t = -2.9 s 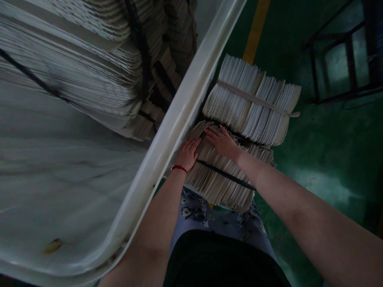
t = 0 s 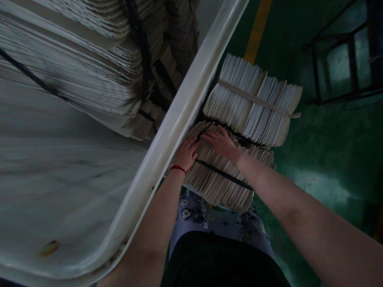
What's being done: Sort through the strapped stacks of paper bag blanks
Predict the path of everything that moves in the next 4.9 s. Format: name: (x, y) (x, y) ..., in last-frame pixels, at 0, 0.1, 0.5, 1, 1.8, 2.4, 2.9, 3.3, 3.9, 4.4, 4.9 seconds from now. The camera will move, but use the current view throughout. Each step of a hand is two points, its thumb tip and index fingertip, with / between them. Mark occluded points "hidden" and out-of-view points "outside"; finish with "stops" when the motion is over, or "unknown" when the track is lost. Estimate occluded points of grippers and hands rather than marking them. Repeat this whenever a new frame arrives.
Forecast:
left hand: (194, 153)/(201, 142) (194, 152)/(201, 141) (193, 152)/(197, 139) (192, 151)/(195, 137) (193, 150)/(198, 139) (191, 149)/(194, 136) (192, 148)/(196, 139) (193, 147)/(195, 139) (194, 146)/(198, 138) stops

